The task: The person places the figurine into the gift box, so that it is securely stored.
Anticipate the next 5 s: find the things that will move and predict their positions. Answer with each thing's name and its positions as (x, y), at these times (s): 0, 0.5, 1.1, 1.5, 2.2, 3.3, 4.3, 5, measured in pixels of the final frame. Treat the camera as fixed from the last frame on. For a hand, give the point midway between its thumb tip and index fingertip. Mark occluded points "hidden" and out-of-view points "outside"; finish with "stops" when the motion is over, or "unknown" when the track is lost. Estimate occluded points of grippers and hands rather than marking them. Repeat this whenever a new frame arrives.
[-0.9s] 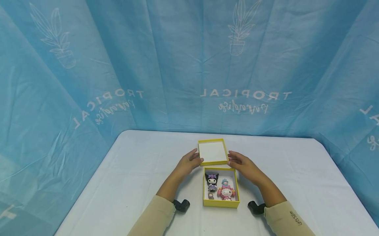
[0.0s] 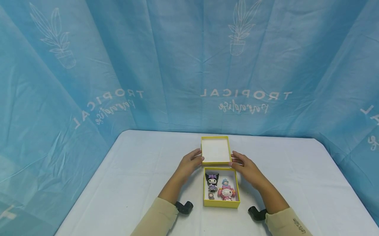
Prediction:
yellow gift box lid: (216, 150) (217, 149) (217, 148) (218, 148) (220, 147) (223, 150) (222, 159) (222, 165)
left hand: (196, 152) (196, 150) (197, 150) (198, 150) (198, 150) (199, 149) (201, 156) (201, 164)
right hand: (224, 156) (225, 156) (224, 158) (225, 157) (228, 157) (229, 156) (230, 161) (230, 166)

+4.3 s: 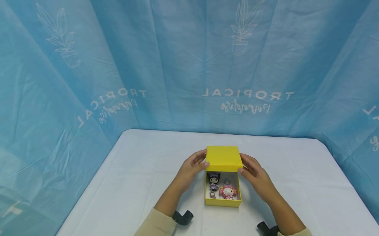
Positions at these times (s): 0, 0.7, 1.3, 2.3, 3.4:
yellow gift box lid: (224, 158) (224, 164) (223, 171) (224, 178) (222, 183)
left hand: (202, 155) (203, 163) (203, 169) (204, 176) (204, 179)
right hand: (231, 160) (232, 165) (230, 170) (230, 175) (227, 180)

